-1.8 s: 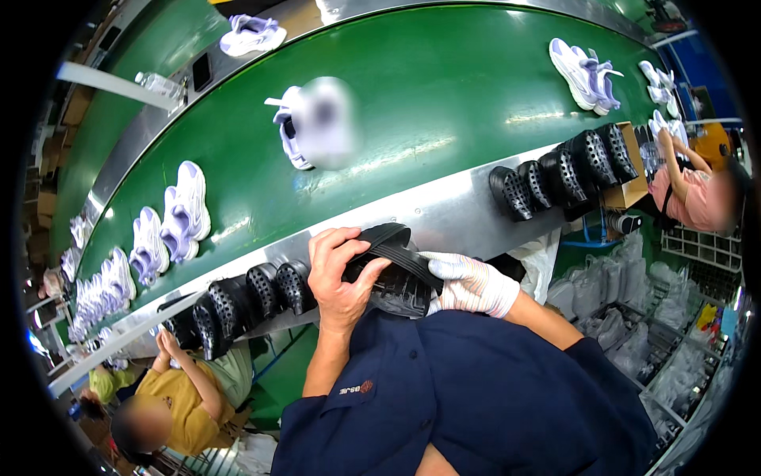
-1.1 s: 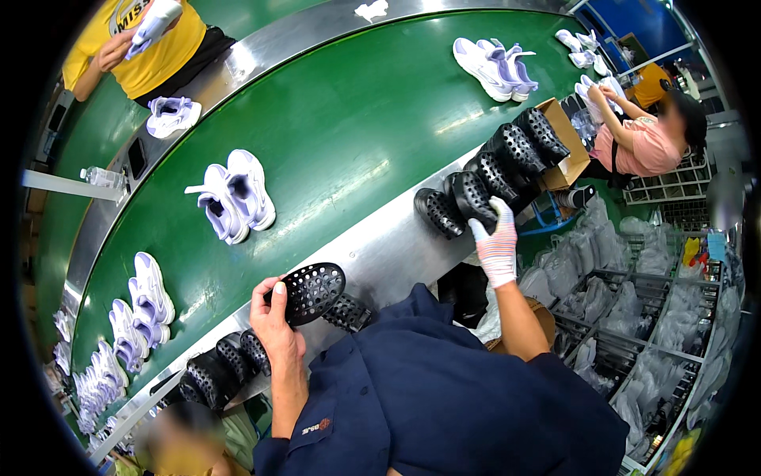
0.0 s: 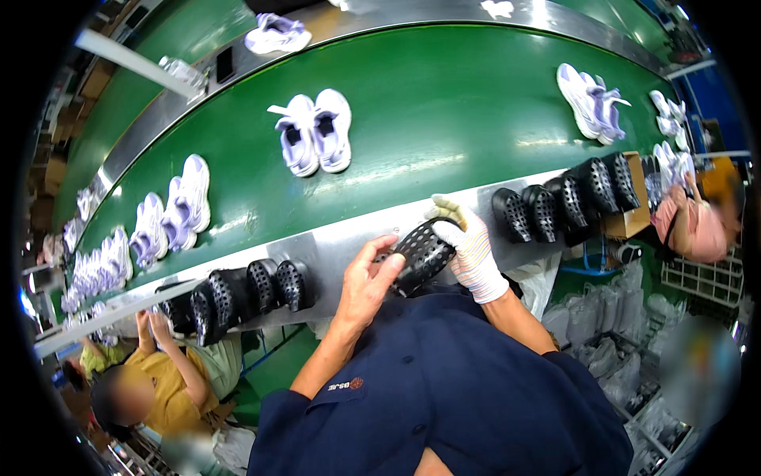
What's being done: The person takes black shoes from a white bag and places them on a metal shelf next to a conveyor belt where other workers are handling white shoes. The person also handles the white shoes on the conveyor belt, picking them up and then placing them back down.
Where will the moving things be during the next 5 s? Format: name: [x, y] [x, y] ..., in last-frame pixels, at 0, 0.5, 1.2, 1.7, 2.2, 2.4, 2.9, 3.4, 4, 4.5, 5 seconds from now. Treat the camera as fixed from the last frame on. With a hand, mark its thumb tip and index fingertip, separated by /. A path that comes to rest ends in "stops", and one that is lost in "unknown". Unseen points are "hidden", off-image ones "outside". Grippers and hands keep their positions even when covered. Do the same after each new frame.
black perforated shoe insert: [422, 255] [264, 296] [269, 281] stops
black perforated shoe insert: [406, 290] [406, 290] [391, 253] [399, 245] [552, 227] [548, 220] [541, 219] [550, 208] [550, 208] hidden hidden
black perforated shoe insert: hidden hidden hidden [386, 252] [406, 238] [418, 228] [418, 228] [418, 228] [435, 233] [558, 219] [546, 208]
left hand: [406, 270]/[394, 237] [287, 312]/[250, 312] [383, 251]/[372, 239] [379, 258]/[375, 220] [389, 246]/[375, 221] [398, 222]/[386, 200] [521, 194]/[538, 188] [484, 165]/[492, 149] [414, 228]/[406, 215] [551, 199]/[545, 181] [549, 205]/[543, 174]
right hand: [437, 226]/[434, 201] [375, 230]/[369, 221] [402, 273]/[408, 227] [416, 268]/[413, 231] [538, 251]/[568, 231] [537, 242]/[566, 226] [530, 242]/[556, 238] [538, 263]/[557, 250] [437, 260]/[453, 221] [537, 240]/[578, 226] [542, 236]/[563, 226]

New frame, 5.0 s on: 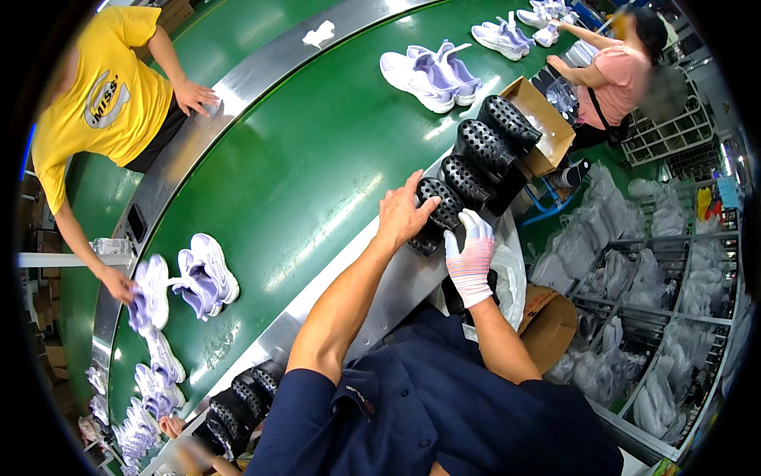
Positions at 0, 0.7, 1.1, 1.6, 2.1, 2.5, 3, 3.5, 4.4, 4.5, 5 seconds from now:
white and lavender sneaker: [416, 81] [416, 81] [416, 81] [398, 84] [404, 89] [289, 176] [324, 278] [281, 341] [281, 341] [281, 341] [299, 328]
white and lavender sneaker: [452, 75] [452, 75] [452, 75] [428, 71] [439, 95] [335, 166] [341, 244] [325, 291] [325, 291] [325, 291] [338, 298]
left hand: [438, 200]/[418, 172] [350, 291]/[342, 280] [349, 366]/[345, 367] [355, 366]/[352, 366] [361, 397]/[356, 400] [303, 384]/[305, 390] [285, 400]/[269, 416] [287, 395]/[266, 406] [290, 408]/[289, 409] [308, 407]/[306, 406] [338, 339]/[332, 321]
right hand: [447, 235]/[462, 214] [502, 183]/[513, 163] [479, 92]/[480, 74] [442, 79]/[447, 76] [420, 83]/[421, 81] [312, 159]/[317, 158] [353, 271]/[364, 257] [277, 397]/[244, 371] [295, 385]/[288, 372] [336, 355]/[334, 337] [360, 311]/[372, 295]

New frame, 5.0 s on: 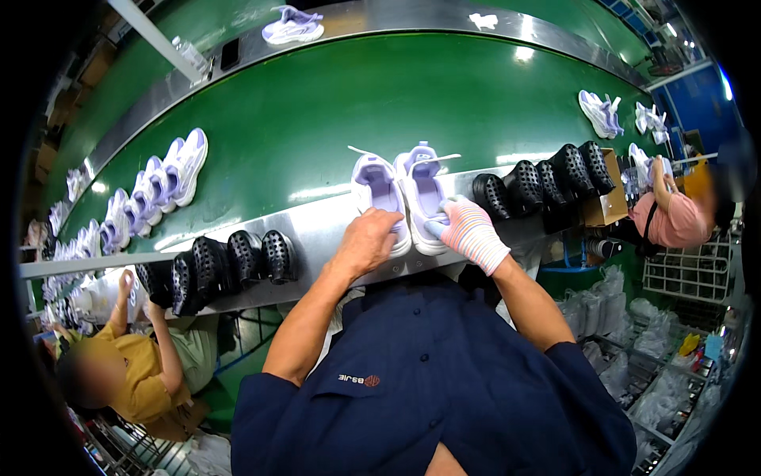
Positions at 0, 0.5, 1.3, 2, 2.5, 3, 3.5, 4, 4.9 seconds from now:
black perforated shoe insert: [597, 167] [597, 167] [612, 158] [438, 201] [437, 207] [440, 208] hidden hidden [436, 200]
black perforated shoe insert: [152, 282] [152, 282] [152, 282] [152, 282] [152, 282] [152, 282] [150, 282] [200, 282] [407, 255]
left hand: [393, 238]/[400, 219] [414, 218]/[408, 185] [409, 195]/[398, 190] [428, 197]/[432, 178] [425, 225]/[410, 194] [366, 240]/[352, 230] [164, 289]/[153, 304] [230, 320]/[207, 318] [399, 221]/[392, 212]
right hand: [430, 225]/[443, 220] [474, 239]/[478, 227] [613, 186]/[624, 189] [432, 225]/[445, 221] [441, 216]/[450, 211] [442, 225]/[458, 218] [413, 256]/[417, 249] [358, 263]/[356, 244] [412, 279]/[441, 270]

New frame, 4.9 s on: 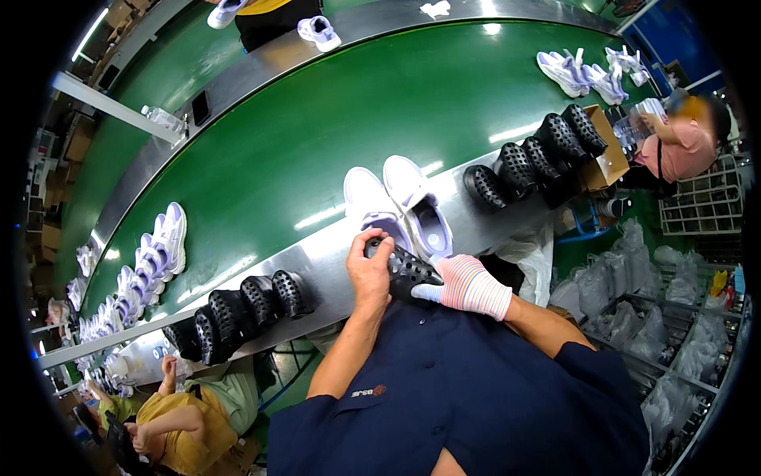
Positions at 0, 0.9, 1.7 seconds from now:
black perforated shoe insert: [404, 271] [385, 223] [376, 233]
white and lavender sneaker: [417, 207] [417, 207] [402, 209]
left hand: [390, 239]/[381, 231] [375, 224]/[370, 219] [432, 269]/[419, 246]
right hand: [413, 294]/[443, 276] [391, 243]/[392, 236] [429, 236]/[432, 220]

